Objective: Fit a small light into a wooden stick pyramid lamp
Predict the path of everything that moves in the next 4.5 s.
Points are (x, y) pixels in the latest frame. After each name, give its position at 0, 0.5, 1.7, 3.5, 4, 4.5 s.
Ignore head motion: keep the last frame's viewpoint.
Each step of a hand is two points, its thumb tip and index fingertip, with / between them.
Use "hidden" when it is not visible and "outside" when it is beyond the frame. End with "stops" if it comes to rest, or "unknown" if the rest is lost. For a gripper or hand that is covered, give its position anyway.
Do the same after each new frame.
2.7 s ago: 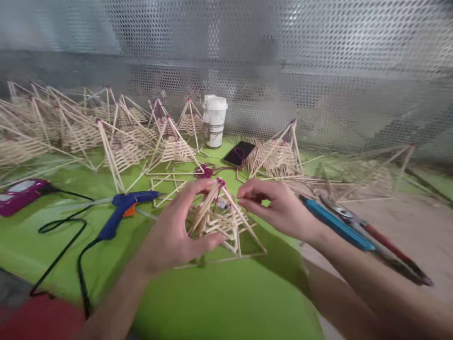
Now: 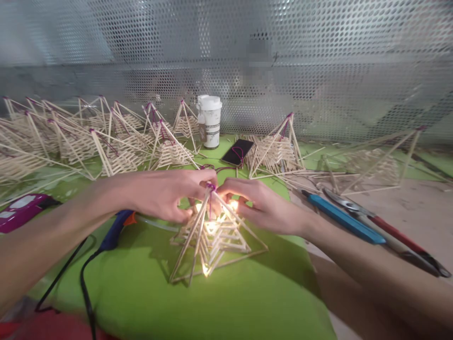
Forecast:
left hand: (193, 216)/(216, 216) (194, 216)/(217, 216) (187, 205)/(214, 206) unknown
right hand: (233, 202)/(215, 205) (232, 202)/(215, 206) (232, 213)/(220, 201) (234, 209)/(218, 197) (234, 210)/(218, 196) (236, 212)/(219, 198)

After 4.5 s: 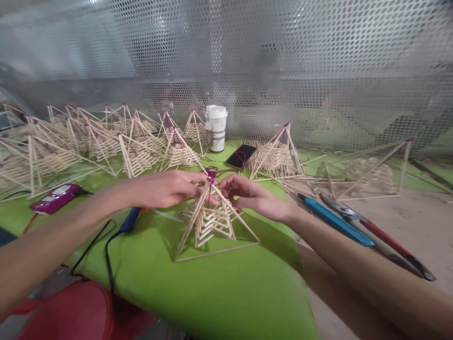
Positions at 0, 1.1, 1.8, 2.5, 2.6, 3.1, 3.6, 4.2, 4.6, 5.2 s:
wooden stick pyramid lamp: (212, 220) (223, 235) (227, 239) (226, 245) (226, 245) (229, 246) (220, 255) (181, 250) (211, 216) (235, 204)
left hand: (191, 192)/(215, 202) (196, 235)/(202, 228) (162, 221)/(168, 218) (154, 220)/(160, 218) (152, 220)/(158, 218) (152, 219)/(159, 213) (198, 317)/(212, 310) (179, 247)/(170, 221) (175, 233)/(160, 201) (176, 223)/(174, 201)
right hand: (233, 206)/(219, 193) (221, 196)/(222, 203) (227, 199)/(221, 197) (224, 176)/(221, 182) (224, 177)/(222, 183) (224, 174)/(221, 177) (216, 227)/(229, 268) (249, 197)/(256, 228) (258, 172)/(273, 191) (308, 151)/(317, 181)

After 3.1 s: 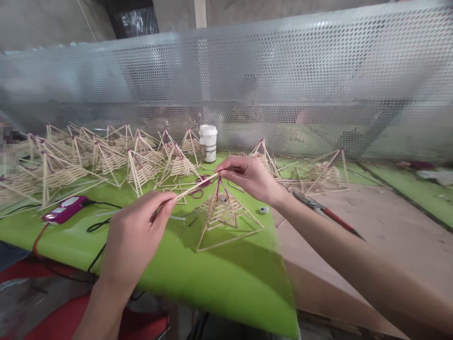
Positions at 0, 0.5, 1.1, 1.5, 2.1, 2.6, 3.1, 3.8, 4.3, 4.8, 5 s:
wooden stick pyramid lamp: (224, 213) (218, 201) (205, 207) (216, 194) (227, 185) (349, 182) (368, 181) (390, 180) (383, 181) (325, 188) (325, 188)
left hand: (174, 203)/(176, 201) (210, 242)/(216, 244) (190, 225)/(184, 207) (184, 220)/(172, 198) (184, 215)/(179, 200) (195, 217)/(186, 204) (197, 218)/(187, 205) (197, 220)/(187, 207) (196, 220)/(188, 206) (197, 220)/(191, 208) (199, 221)/(197, 212)
right hand: (218, 174)/(216, 177) (216, 200)/(224, 230) (234, 185)/(239, 205) (238, 171)/(248, 183) (262, 157)/(269, 173) (408, 147)/(437, 169) unknown

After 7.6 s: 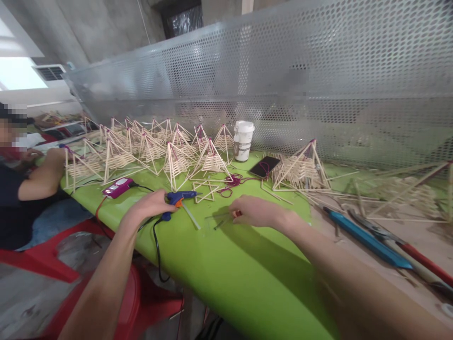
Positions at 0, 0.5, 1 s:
left hand: (178, 209)/(172, 207) (177, 209)/(172, 207) (185, 197)/(179, 181)

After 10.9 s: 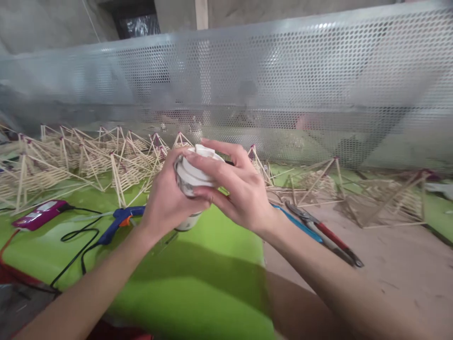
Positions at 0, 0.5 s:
white lidded coffee cup: (194, 185) (207, 143)
left hand: (211, 195)/(198, 154) (216, 141)/(201, 124)
right hand: (196, 188)/(186, 162) (255, 155)/(259, 150)

